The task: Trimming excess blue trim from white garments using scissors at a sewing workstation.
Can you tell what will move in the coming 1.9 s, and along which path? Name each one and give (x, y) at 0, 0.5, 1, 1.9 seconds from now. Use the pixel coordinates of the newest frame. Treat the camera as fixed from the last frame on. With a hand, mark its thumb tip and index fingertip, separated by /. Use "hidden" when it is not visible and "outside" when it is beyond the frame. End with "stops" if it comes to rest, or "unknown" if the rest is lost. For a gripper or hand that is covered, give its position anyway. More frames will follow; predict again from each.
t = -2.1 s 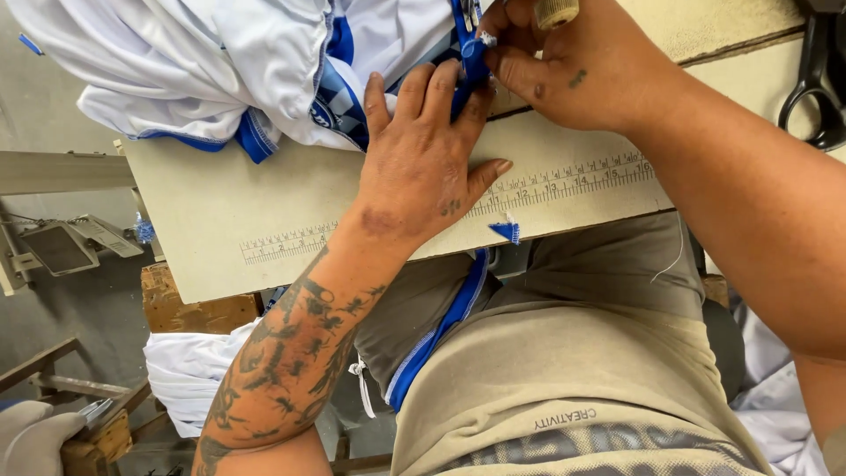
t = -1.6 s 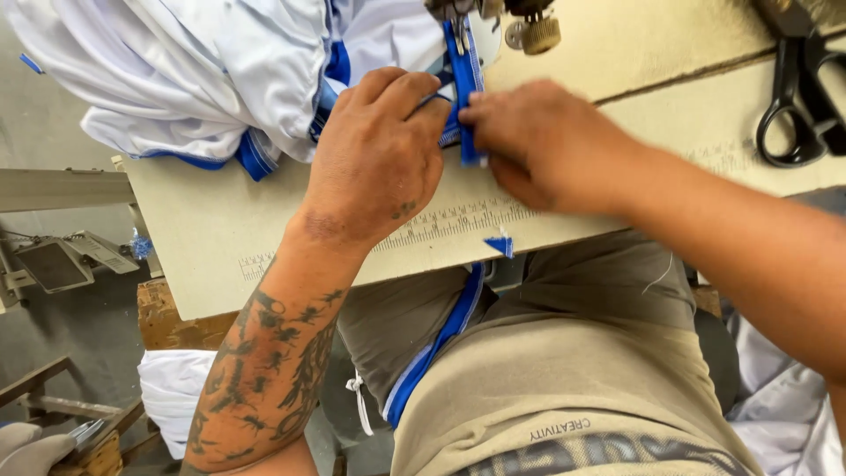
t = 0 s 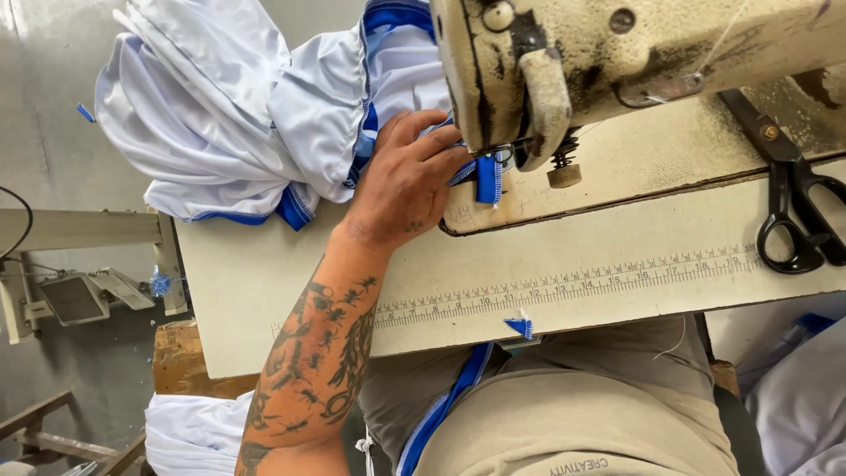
white garment with blue trim: (264, 116) (259, 115) (255, 125) (370, 284)
left hand: (457, 174)/(474, 158) (438, 168)/(459, 154) (357, 98)/(367, 107) (557, 325)/(542, 247)

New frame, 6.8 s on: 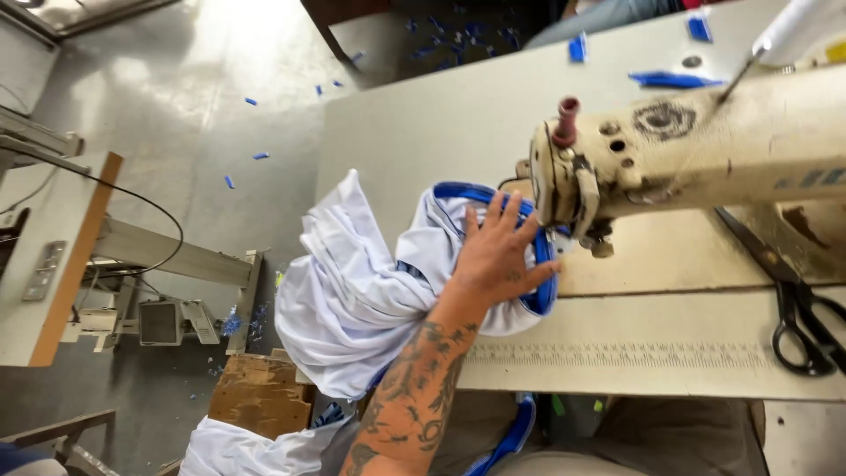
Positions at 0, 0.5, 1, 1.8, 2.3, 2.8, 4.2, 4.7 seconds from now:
white garment with blue trim: (397, 284) (339, 298) (383, 333) (385, 335) (387, 335) (391, 335) (399, 331) (403, 294)
black-handled scissors: (785, 284) (785, 284) (665, 309) (509, 342) (507, 343) (729, 317) (767, 292) (767, 292)
left hand: (559, 270)/(538, 216) (458, 243)/(427, 205) (480, 296)/(466, 260) (475, 302)/(466, 265) (477, 303)/(469, 267) (403, 353)/(388, 323) (414, 337)/(392, 322) (398, 272)/(393, 230)

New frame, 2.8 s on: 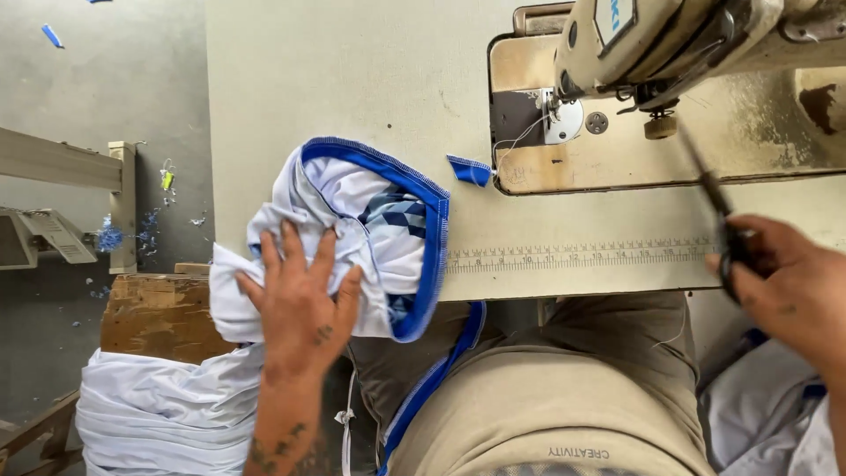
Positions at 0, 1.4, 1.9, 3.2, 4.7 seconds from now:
white garment with blue trim: (337, 241) (346, 235) (365, 185) (377, 161) (338, 197)
black-handled scissors: (718, 205) (751, 175) stops
left hand: (356, 262)/(330, 226) (367, 242)/(336, 224) (358, 150)/(345, 80) (445, 278)/(427, 236) (230, 192)/(230, 197)
right hand: (709, 260)/(726, 220) (611, 115)/(670, 143) (611, 141)/(623, 107) (539, 180)/(528, 165) (426, 357)/(376, 334)

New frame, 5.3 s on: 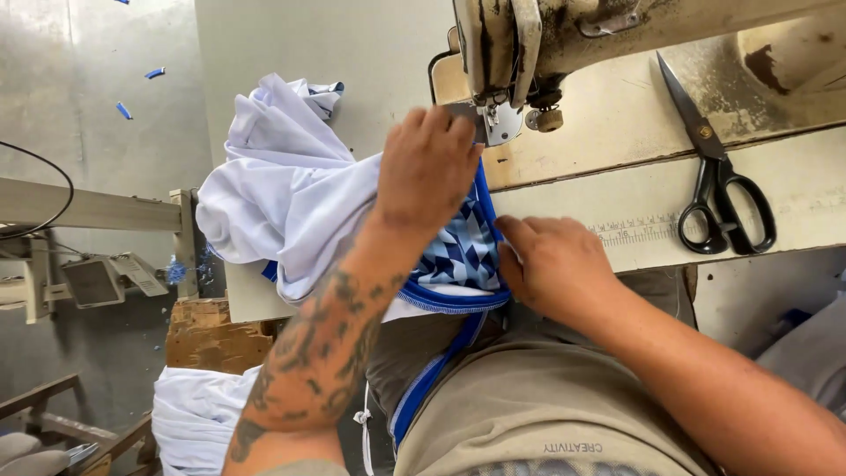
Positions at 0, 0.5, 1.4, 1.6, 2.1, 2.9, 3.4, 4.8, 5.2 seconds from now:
white garment with blue trim: (330, 205) (338, 201) (340, 141) (340, 141) (339, 141) (313, 144) (320, 142) (332, 140) (329, 148)
left hand: (480, 154)/(464, 138) (477, 210)/(465, 147) (517, 145)/(509, 69) (516, 153)/(503, 68) (515, 146)/(499, 56) (521, 141)/(489, 42) (517, 138)/(486, 39) (515, 135)/(510, 69) (522, 138)/(502, 51)
right hand: (500, 247)/(503, 226) (498, 238)/(482, 193) (517, 163)/(511, 132) unknown

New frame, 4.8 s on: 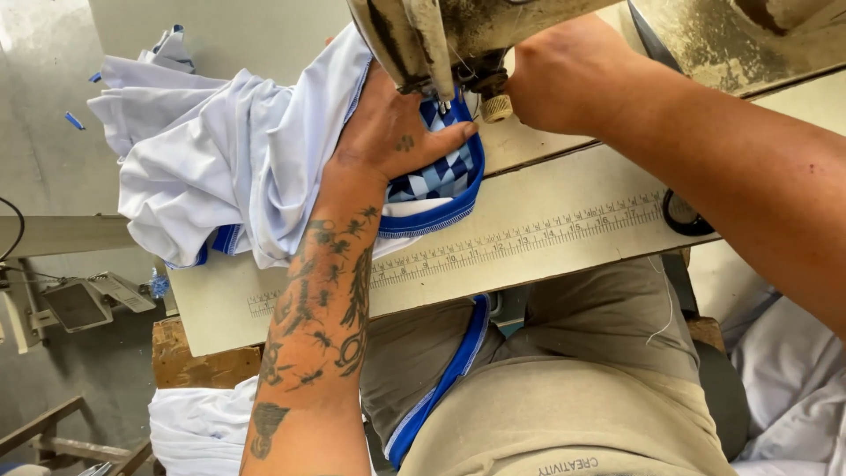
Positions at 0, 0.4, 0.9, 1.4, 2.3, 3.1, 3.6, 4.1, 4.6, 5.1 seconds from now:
white garment with blue trim: (264, 159) (263, 167) (269, 170) (254, 196) (300, 214) (270, 162) (250, 138) (283, 222) (302, 221) (287, 190)
left hand: (474, 127)/(459, 50) (483, 130)/(447, 30) (385, 244)/(360, 201) (372, 282)/(385, 280) (464, 172)/(452, 124) (426, 94)/(438, 36) (431, 144)/(407, 136) (521, 288)/(507, 281) (464, 160)/(445, 117) (445, 128)/(434, 97)
right hand: (485, 107)/(484, 118) (582, 82)/(593, 100) (536, 365)/(517, 342) (526, 300)/(508, 286) (539, 289)/(507, 273) (490, 224)/(475, 199) (461, 182)/(445, 158) (495, 226)/(485, 216) (539, 282)/(506, 254) (500, 251)/(480, 221)

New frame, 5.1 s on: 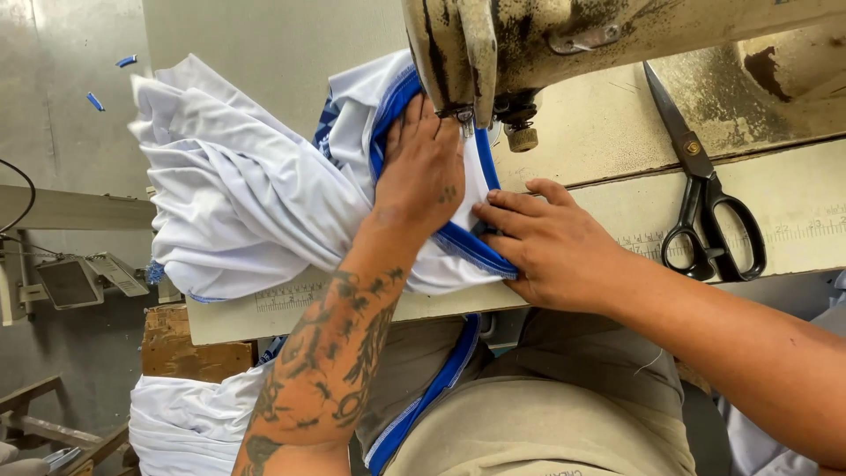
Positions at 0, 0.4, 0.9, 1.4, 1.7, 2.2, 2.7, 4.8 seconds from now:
white garment with blue trim: (304, 192) (299, 144) (289, 149) (313, 235) (310, 227) (312, 203) (315, 205) (312, 169)
left hand: (460, 150)/(452, 120) (445, 97)/(465, 67) (411, 224)/(419, 217) (452, 176)/(438, 148) (458, 186)/(444, 133) (471, 293)/(454, 240) (476, 272)/(475, 212) (212, 311)/(142, 252)
right hand: (501, 272)/(485, 241) (489, 219)/(465, 182) (486, 201)/(461, 168) (514, 246)/(490, 223) (507, 260)/(478, 225) (511, 246)/(511, 229) (507, 239)/(488, 187) unknown

